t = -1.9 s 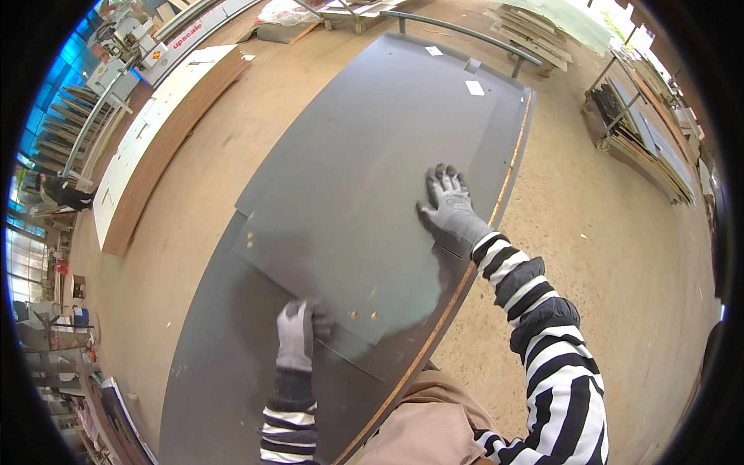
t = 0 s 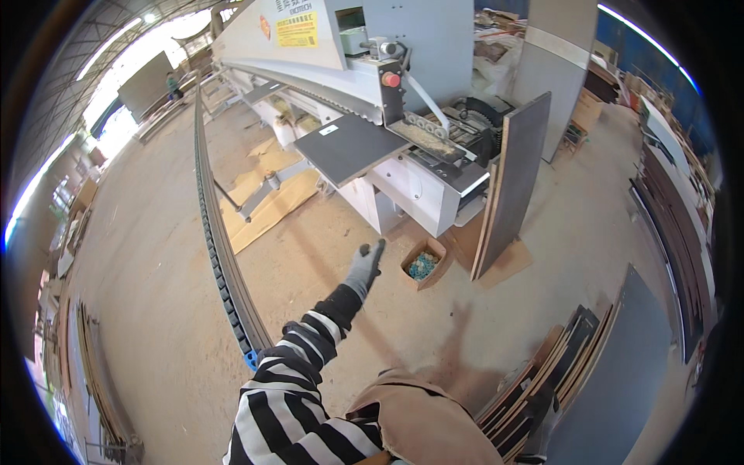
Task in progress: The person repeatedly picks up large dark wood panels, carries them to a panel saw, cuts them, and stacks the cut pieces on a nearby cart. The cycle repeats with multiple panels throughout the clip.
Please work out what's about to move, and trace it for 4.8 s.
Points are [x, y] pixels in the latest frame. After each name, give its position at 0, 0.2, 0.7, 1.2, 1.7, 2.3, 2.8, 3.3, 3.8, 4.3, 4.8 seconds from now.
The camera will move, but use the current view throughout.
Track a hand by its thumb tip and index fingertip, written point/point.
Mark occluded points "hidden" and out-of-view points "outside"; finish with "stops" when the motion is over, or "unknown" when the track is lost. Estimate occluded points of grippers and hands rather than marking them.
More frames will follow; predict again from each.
small dark panel with white label: [351, 148] [351, 148] [404, 149] [447, 208] [478, 228] hidden hidden hidden [574, 405] [536, 460] outside
small dark panel with white label: [263, 91] [263, 91] [263, 91] [263, 91] [263, 91] [263, 91] [348, 146] [376, 169] [468, 225] [557, 293] [567, 428]
left hand: [383, 241]/[371, 246] [355, 217]/[349, 228] [371, 204]/[381, 207] [419, 275]/[425, 275] [417, 266]/[425, 270] [332, 181]/[343, 186] [316, 153]/[326, 157] [352, 173]/[359, 175] [443, 227]/[445, 238] [520, 263]/[520, 264] [546, 383]/[541, 391]
right hand: [551, 388]/[542, 384] [545, 335]/[535, 331] [477, 242]/[462, 246] [502, 264]/[494, 264] [537, 305]/[532, 304] unknown

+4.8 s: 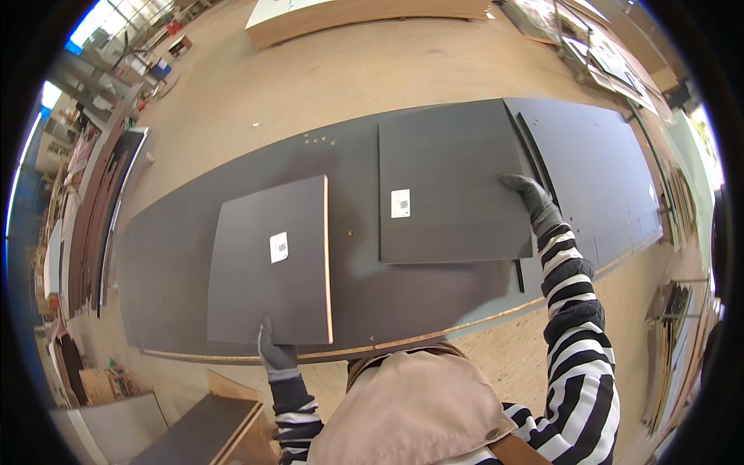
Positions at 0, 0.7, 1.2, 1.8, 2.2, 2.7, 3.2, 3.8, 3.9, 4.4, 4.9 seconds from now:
small dark panel with white label: [453, 184] [446, 172] [479, 165] [450, 164] [423, 155] stops
small dark panel with white label: [271, 263] [319, 211] [328, 207] [315, 203] [321, 209] [319, 209] [475, 192] [490, 143] stops
left hand: [263, 316]/[275, 308] [333, 267]/[333, 264] [317, 256]/[324, 251] [396, 236]/[383, 218] [267, 254]/[244, 252] [269, 264]/[269, 259] [441, 236]/[428, 231] [265, 351]/[268, 352] [238, 396]/[243, 395] [177, 463]/outside outside
right hand: [506, 175]/[497, 179] [500, 161]/[503, 159] [452, 207]/[468, 166] [484, 188]/[506, 172] [404, 254]/[402, 210] [384, 221]/[400, 220] [544, 221]/[543, 228] [326, 235]/[317, 208] [252, 307]/[237, 287] [159, 343]/[159, 332] [134, 420]/[135, 416]

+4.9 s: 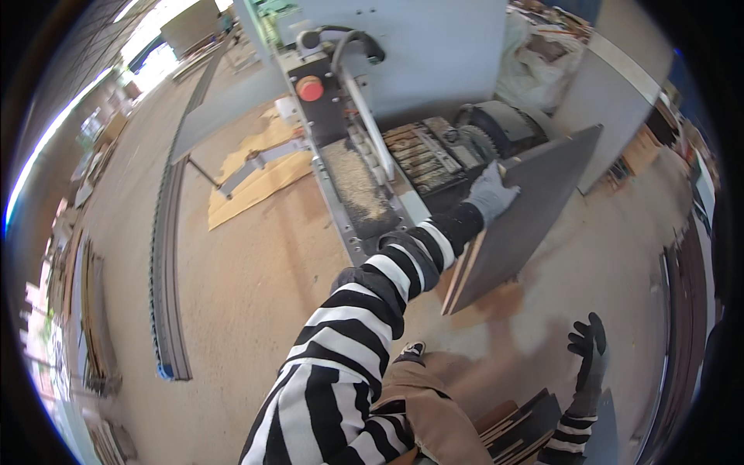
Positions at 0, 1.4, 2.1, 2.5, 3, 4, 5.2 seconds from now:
large plain dark panel: [227, 107] [253, 175] [264, 237] [255, 294] [258, 377] outside [136, 444]
left hand: [517, 188]/[492, 160] [180, 335]/[169, 311] [177, 258]/[165, 233] [194, 243]/[194, 250] [205, 266]/[210, 274] unknown
right hand: [593, 331]/[594, 316] [236, 213]/[232, 208] [207, 330]/[212, 321] [223, 402]/[227, 390] [199, 441]/[202, 432] outside [115, 411]/[119, 410]

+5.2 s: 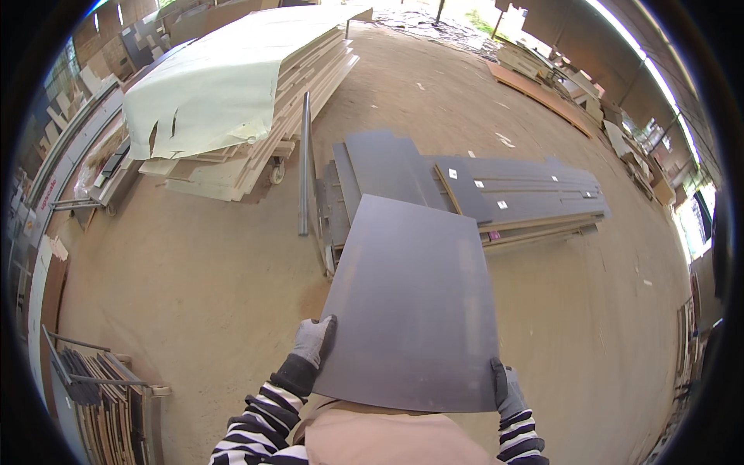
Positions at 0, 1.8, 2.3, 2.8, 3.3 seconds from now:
left hand: [333, 318]/[326, 332] outside outside unknown
right hand: [495, 358]/[489, 377] [296, 367]/[304, 363] outside outside unknown

